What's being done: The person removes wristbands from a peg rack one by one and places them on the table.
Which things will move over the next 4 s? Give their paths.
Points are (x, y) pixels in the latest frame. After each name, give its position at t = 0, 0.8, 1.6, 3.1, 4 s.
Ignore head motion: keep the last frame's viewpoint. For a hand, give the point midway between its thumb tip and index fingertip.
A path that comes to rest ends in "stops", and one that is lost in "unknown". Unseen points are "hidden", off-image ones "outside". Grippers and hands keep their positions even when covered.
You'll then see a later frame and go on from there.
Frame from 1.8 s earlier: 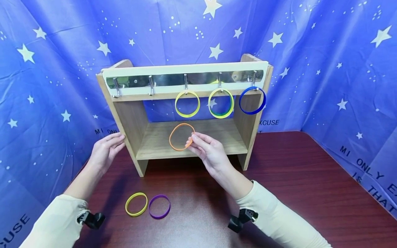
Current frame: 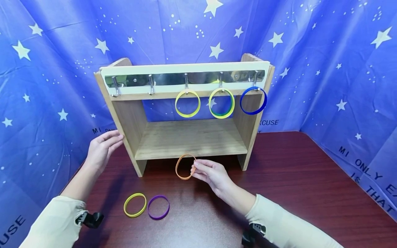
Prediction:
orange wristband: (186, 167) (184, 192) (181, 203) stops
right hand: (196, 164) (193, 188) (188, 197) (196, 168) (201, 139)

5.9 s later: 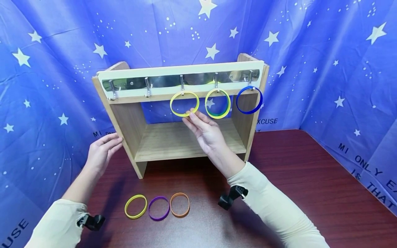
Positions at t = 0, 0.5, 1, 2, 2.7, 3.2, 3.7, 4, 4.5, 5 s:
yellow wristband: (184, 104) (183, 104) (181, 110) (183, 129) (191, 139) (198, 147) (201, 157) (201, 162) (202, 175) (201, 188)
right hand: (194, 113) (191, 113) (192, 117) (195, 129) (203, 139) (210, 147) (212, 156) (212, 161) (212, 172) (211, 184)

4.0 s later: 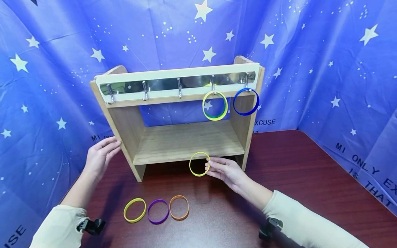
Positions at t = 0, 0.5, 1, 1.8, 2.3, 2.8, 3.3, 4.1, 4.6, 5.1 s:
yellow wristband: (200, 164) (200, 176) (200, 189) (200, 204) stops
right hand: (211, 163) (210, 174) (210, 185) (210, 197) (210, 196) (217, 179) (223, 156) (230, 125) (230, 114) (228, 113)

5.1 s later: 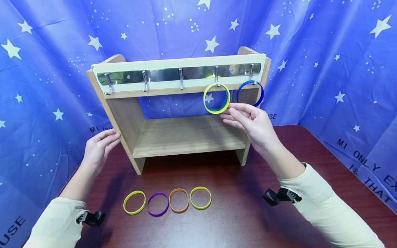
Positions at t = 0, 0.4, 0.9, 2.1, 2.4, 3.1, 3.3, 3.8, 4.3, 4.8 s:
yellow wristband: (216, 98) (215, 98) (215, 98) (218, 93) (219, 97) (217, 106) (217, 110) (214, 121) (214, 129) (215, 135)
right hand: (232, 107) (230, 105) (228, 104) (235, 97) (235, 100) (233, 107) (231, 111) (228, 121) (228, 129) (229, 134)

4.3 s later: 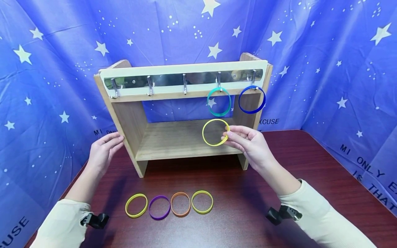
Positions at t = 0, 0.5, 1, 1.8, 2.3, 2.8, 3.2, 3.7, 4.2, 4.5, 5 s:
yellow wristband: (216, 132) (217, 139) (218, 147) (218, 163) (220, 174) (222, 186) (225, 197) stops
right hand: (230, 132) (231, 137) (231, 145) (230, 159) (230, 169) (230, 180) (231, 190) (232, 189) (232, 175) (230, 163) (227, 149)

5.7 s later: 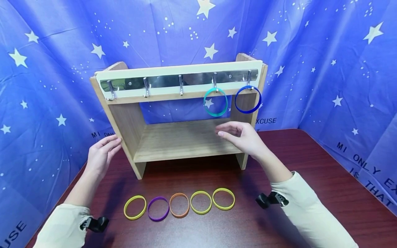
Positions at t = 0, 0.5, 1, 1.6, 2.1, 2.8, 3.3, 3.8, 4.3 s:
teal wristband: (216, 102) (216, 102) (217, 101) (219, 100) (219, 104) (220, 121) (225, 130) (230, 143) (232, 156)
right hand: (220, 131) (225, 116) (228, 110) (229, 107) (231, 110) (233, 125) (238, 129) (243, 138) (244, 150)

